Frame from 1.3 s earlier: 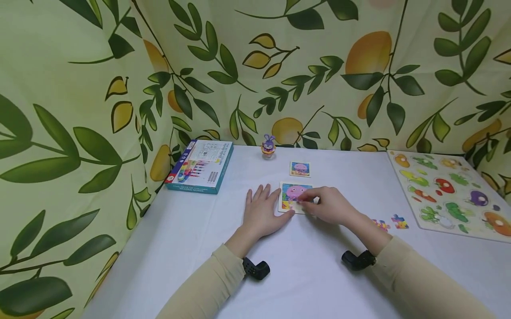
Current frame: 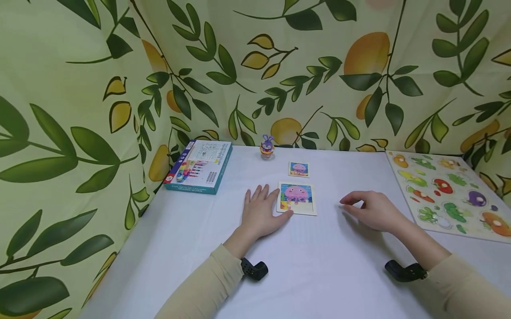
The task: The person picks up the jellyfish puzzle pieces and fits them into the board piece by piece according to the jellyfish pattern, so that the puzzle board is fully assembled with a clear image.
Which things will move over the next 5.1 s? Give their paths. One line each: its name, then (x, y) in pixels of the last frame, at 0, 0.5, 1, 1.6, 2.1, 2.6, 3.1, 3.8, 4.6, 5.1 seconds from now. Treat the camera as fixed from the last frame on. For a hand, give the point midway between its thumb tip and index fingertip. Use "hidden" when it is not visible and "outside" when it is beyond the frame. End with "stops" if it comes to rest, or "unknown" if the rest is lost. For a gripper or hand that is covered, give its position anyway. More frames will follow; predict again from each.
pink and yellow jigsaw piece: (378, 225) (378, 225) (378, 225) (376, 225) (378, 223) (358, 214) (339, 210) (320, 206) (302, 207) (296, 206)
right hand: (346, 208) (361, 209) (375, 214) (379, 229) (378, 230) (362, 220) (342, 214) (323, 208) (309, 209) (304, 207)

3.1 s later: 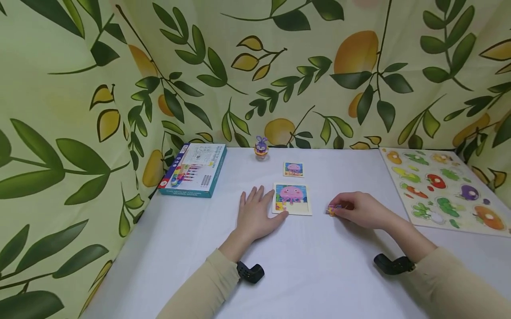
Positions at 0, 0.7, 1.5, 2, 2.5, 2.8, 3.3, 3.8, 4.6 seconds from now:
pink and yellow jigsaw piece: (332, 210) (313, 206) (296, 207) (290, 207) stops
right hand: (336, 213) (318, 208) (304, 209) (298, 208) (296, 206) (296, 206) (297, 205) stops

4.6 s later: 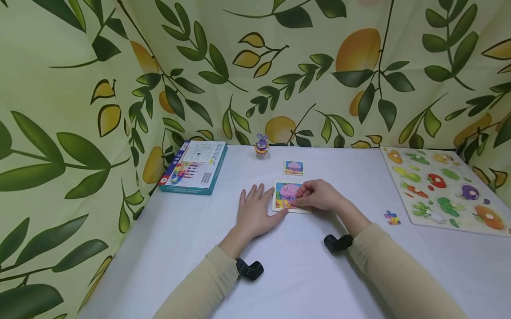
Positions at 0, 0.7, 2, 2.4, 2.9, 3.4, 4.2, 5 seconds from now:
blue, purple and yellow jigsaw piece: (391, 217) (391, 217) (391, 217) (391, 217) (393, 217) (394, 218) (393, 216) (379, 209)
right hand: (300, 202) (300, 199) (355, 199) (384, 205) (393, 218) (393, 222) (394, 221) (378, 215)

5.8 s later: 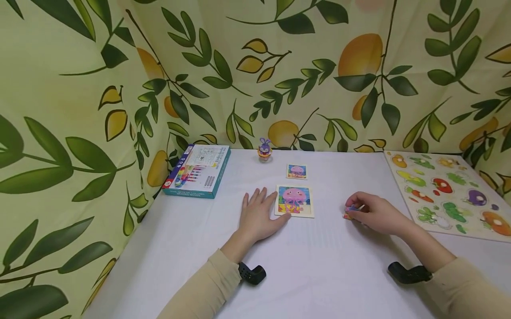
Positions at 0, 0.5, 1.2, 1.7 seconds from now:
blue, purple and yellow jigsaw piece: (352, 209) (332, 209) (318, 204) (307, 205)
right hand: (352, 212) (331, 210) (318, 206) (310, 205)

